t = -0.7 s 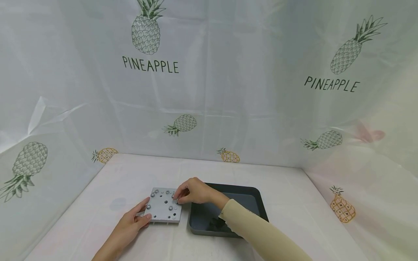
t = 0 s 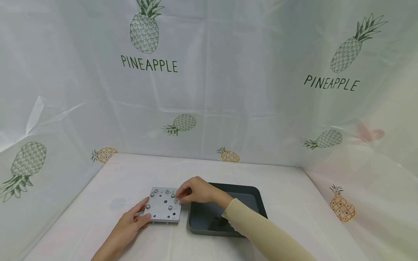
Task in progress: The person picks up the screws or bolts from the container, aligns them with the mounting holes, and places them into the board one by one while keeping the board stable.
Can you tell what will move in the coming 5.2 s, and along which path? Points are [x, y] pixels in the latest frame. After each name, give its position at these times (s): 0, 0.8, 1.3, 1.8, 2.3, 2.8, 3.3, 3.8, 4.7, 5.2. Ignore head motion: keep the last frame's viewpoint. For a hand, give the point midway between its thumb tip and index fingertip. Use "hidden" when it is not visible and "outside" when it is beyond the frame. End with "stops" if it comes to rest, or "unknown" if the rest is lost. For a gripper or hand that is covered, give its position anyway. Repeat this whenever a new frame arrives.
silver hex bolt: hidden [204, 192] [204, 192] [203, 192] [202, 193] [201, 193] [201, 194] [200, 194] [187, 198] [177, 204]
right hand: [178, 203] [206, 194] [202, 196] [201, 199] [200, 200] [200, 197] [201, 197] [198, 194] [186, 202] [177, 209]

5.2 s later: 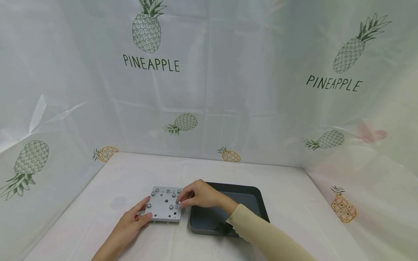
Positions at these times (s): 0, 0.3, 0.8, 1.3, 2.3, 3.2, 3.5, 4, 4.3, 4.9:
silver hex bolt: [179, 204] [178, 206] [176, 209] [175, 211] stops
right hand: [178, 209] [177, 210] [175, 212] [174, 216] [181, 208] [202, 198] stops

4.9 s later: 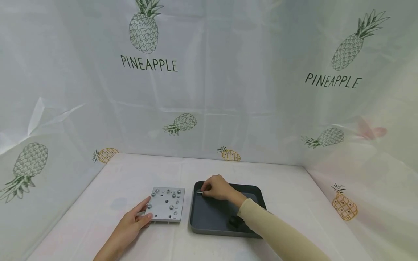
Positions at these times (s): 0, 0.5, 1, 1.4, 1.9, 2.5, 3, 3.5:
thin silver screw: [201, 193] [201, 194] [195, 196] [184, 201] [174, 209] [170, 215] stops
right hand: [203, 195] [203, 196] [196, 197] [185, 204] [173, 212] [169, 217] stops

